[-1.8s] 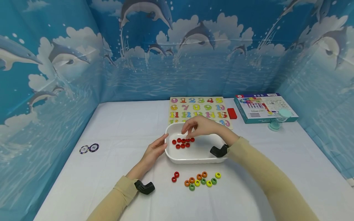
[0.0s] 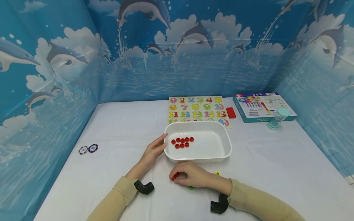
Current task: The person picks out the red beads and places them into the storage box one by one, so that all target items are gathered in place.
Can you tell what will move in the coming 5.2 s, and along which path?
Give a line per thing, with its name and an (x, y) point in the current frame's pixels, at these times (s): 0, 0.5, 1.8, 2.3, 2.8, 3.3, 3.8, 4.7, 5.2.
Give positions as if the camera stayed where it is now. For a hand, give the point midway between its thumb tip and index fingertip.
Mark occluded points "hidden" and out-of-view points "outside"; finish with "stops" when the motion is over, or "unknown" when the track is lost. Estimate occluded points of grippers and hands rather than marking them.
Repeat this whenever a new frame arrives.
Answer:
red bead: (174, 178) (180, 159) (191, 144) stops
red bead: (177, 174) (177, 174) (177, 174) (177, 174) (177, 174) (177, 174) (177, 175) (191, 136) (194, 140)
right hand: (177, 180) (184, 161) (195, 141) (191, 136) (184, 168) (181, 175) (180, 176) (197, 136) (198, 140)

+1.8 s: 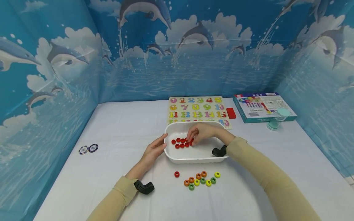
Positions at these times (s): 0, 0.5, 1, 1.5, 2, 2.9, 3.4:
red bead: (177, 174) (177, 174) (177, 174) (177, 174) (177, 175) (192, 136) (194, 140)
right hand: (195, 142) (192, 136) (184, 169) (181, 175) (181, 176) (197, 136) (198, 140)

